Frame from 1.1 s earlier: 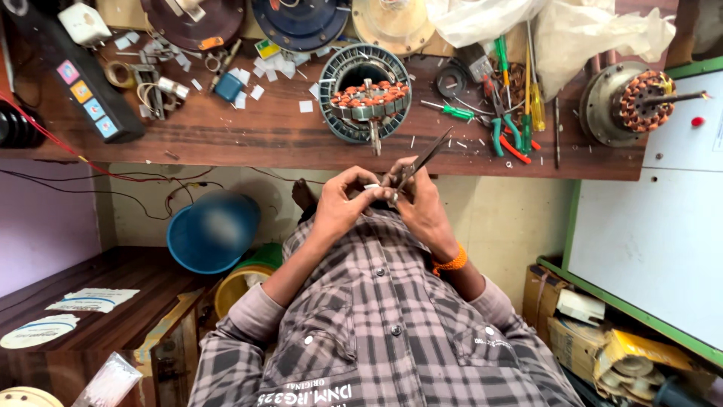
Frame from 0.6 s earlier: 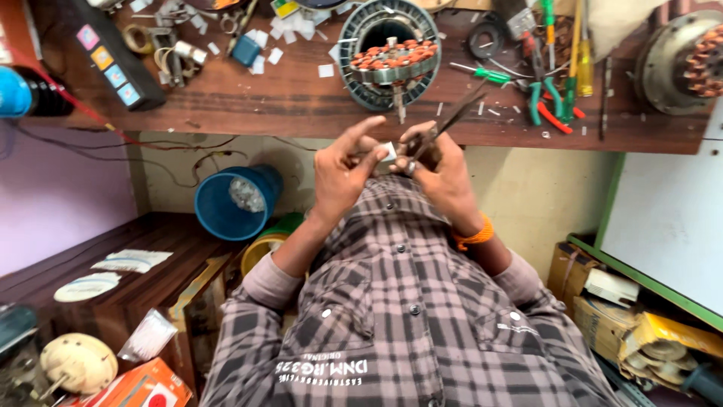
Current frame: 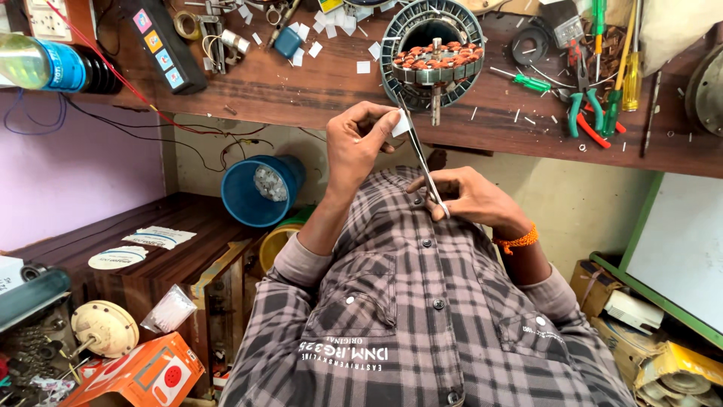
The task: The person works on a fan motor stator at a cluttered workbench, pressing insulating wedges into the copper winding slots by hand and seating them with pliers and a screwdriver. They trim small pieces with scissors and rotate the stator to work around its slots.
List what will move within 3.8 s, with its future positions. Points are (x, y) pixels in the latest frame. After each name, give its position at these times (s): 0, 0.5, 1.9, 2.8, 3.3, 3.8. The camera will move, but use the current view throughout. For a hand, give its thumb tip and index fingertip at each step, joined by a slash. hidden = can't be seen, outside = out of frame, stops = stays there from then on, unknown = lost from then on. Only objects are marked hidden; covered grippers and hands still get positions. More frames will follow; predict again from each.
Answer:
metal scissors: (423, 162) (420, 153) (420, 165) (476, 164) (487, 108) (472, 88)
small white insulating paper piece: (400, 123) (395, 119) (400, 122) (392, 114) (417, 149) (436, 156)
left hand: (394, 114)/(399, 111) (390, 108)/(394, 107) (392, 116)/(395, 110) (385, 111)/(391, 101) (407, 146)/(410, 142) (430, 153)/(430, 148)
right hand: (426, 219)/(411, 192) (432, 208)/(423, 195) (427, 219)/(419, 198) (459, 192)/(456, 180) (485, 129)/(500, 116) (472, 117)/(480, 109)

